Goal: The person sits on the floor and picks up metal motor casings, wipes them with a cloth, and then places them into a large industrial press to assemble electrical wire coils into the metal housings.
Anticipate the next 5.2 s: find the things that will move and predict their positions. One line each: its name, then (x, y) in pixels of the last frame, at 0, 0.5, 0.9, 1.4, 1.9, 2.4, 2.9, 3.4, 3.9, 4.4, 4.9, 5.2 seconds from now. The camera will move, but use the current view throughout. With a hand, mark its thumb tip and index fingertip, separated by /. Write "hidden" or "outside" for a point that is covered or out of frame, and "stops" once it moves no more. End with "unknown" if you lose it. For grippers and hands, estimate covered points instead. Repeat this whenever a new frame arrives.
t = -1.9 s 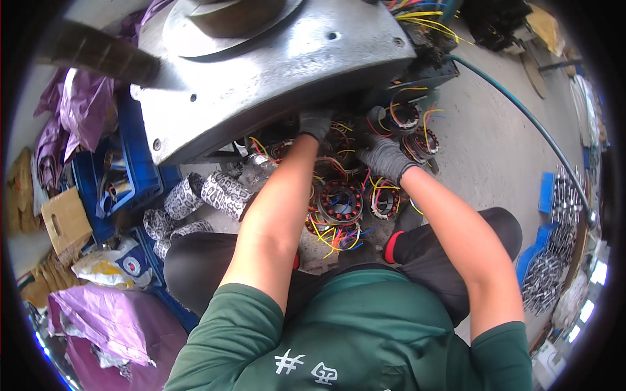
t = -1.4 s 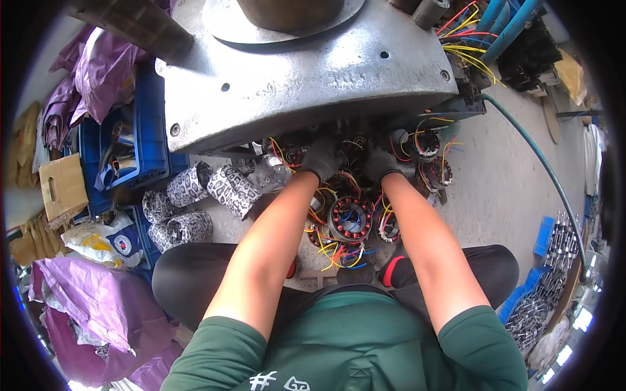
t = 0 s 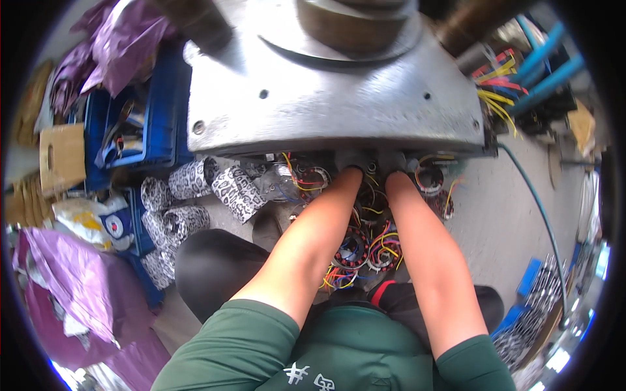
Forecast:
torn brown cardboard box: hidden hidden hidden (370, 160) (362, 175) (367, 192) (361, 183) (366, 184) (362, 189) (369, 190) (366, 187) (355, 182)
right hand: (377, 150)/(377, 142) (384, 146)/(388, 136) (383, 151)/(389, 142) (388, 165)/(390, 163) (387, 190)/(388, 187) (395, 201)/(391, 209) (393, 215)/(392, 207) (390, 217)/(388, 210) (389, 213)/(403, 200) (415, 215)/(389, 215) (402, 212)/(376, 203) (400, 212)/(371, 203)

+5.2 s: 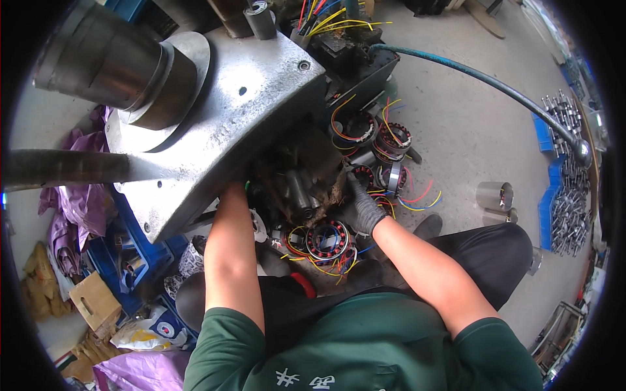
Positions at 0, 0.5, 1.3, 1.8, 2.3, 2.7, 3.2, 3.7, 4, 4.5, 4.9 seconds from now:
torn brown cardboard box: (303, 178) (297, 185) (297, 185) (299, 181) (297, 181) (302, 179) (302, 180) (336, 197) (409, 188) (531, 176) (541, 314)
left hand: (244, 149)/(237, 138) (243, 154)/(235, 143) (253, 155)/(242, 144) (254, 152)/(244, 140) (243, 141)/(246, 131) (250, 146)/(246, 135) (258, 158)/(250, 145) (278, 170)/(252, 154) (341, 180)/(313, 167) (519, 140)/(514, 111) (513, 262)/(512, 242)
right hand: (349, 174)/(327, 184) (348, 174)/(326, 183) (341, 196)/(338, 174) (332, 198)/(341, 173) (311, 201)/(336, 175) (313, 197)/(336, 176) (319, 188)/(334, 170) (366, 207)/(373, 179) (454, 185)/(443, 162) (568, 229)/(561, 221) (537, 322)/(533, 309)

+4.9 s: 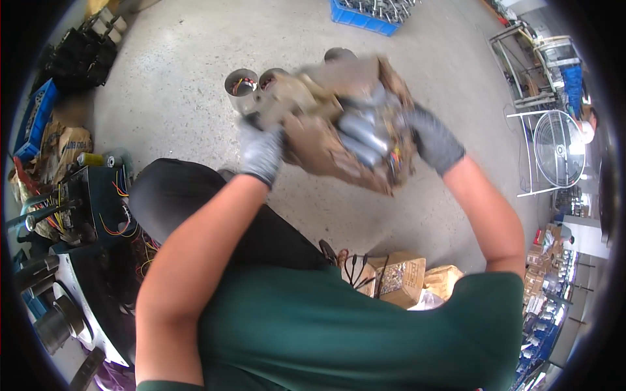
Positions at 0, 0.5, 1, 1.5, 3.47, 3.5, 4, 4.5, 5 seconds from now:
torn brown cardboard box: (337, 125) (364, 193) (358, 209) (377, 199) stops
left hand: (276, 123)/(256, 113) (340, 172)/(339, 166) (329, 149)/(324, 148) (308, 142)/(304, 142) (271, 109)/(283, 124) (271, 109)/(281, 123) (277, 122)/(278, 128) stops
right hand: (399, 116)/(380, 108) (393, 233)/(388, 222) (404, 195)/(401, 188) (404, 204)/(407, 202) (324, 157)/(328, 145) (342, 160)/(345, 151) (375, 198)/(379, 187) (383, 201)/(385, 195) (391, 202)/(392, 201)

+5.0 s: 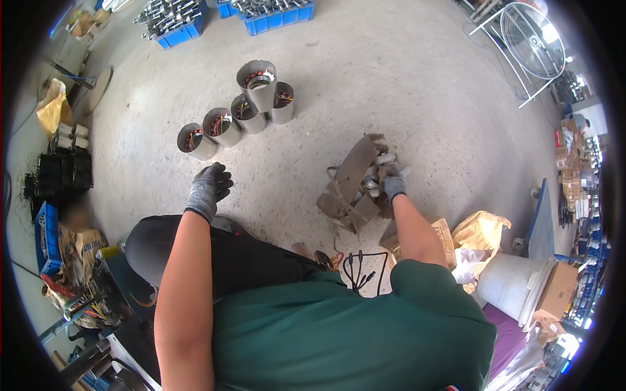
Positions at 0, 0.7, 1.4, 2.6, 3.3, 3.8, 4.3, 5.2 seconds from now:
translucent plastic tube container: hidden hidden hidden (386, 161) (284, 102) (241, 195) (158, 166) hidden
left hand: (211, 167)/(218, 170) (213, 168)/(218, 172) (238, 157)/(243, 161) (217, 164)/(222, 166) (193, 159)/(206, 148) (243, 178)/(231, 154) (171, 173)/(160, 164) outside
right hand: (377, 173)/(378, 172) (330, 166)/(338, 161) (389, 169)/(390, 171) (383, 159)/(384, 160) (293, 102)/(281, 93) (242, 203)/(242, 189) (173, 170)/(169, 141) (171, 342)/(169, 345)

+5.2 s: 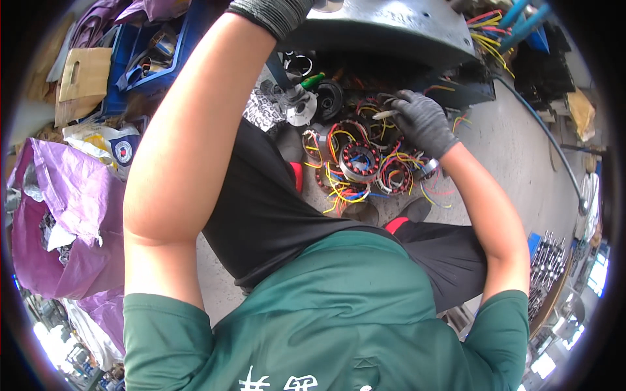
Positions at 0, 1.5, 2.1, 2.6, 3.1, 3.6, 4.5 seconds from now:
translucent plastic tube container: hidden (464, 103) (462, 121) (392, 111) hidden hidden hidden
left hand: outside (480, 129)/(487, 69) (477, 116)/(472, 98) (393, 118)/(394, 96) (376, 82)/(371, 81) (386, 82)/(385, 80) (345, 140)/(350, 124)
right hand: (399, 115)/(396, 104) (439, 129)/(448, 96) (448, 152)/(453, 116) (428, 171)/(432, 139) (408, 204)/(406, 177) (412, 203)/(412, 180) (417, 203)/(417, 188)

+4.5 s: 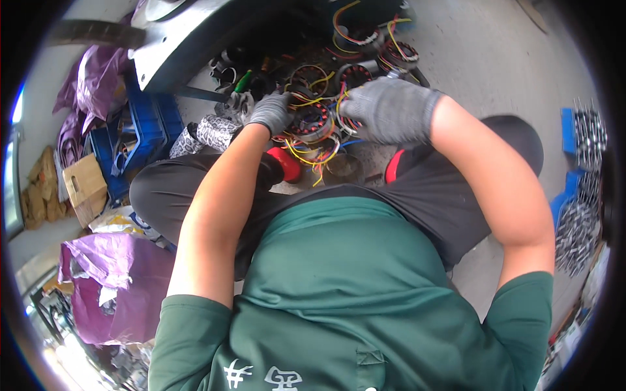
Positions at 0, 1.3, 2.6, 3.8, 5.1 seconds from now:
motor casing in leopard-print wrap: (220, 133) (220, 133) hidden (247, 148) outside
left hand: (294, 113)/(291, 97) (295, 93)/(293, 92) (126, 102)/(122, 91) (234, 137)/(223, 136) outside
right hand: (359, 128)/(354, 113) (364, 73)/(354, 43) (407, 34)/(396, 28) (411, 46)/(404, 36) outside

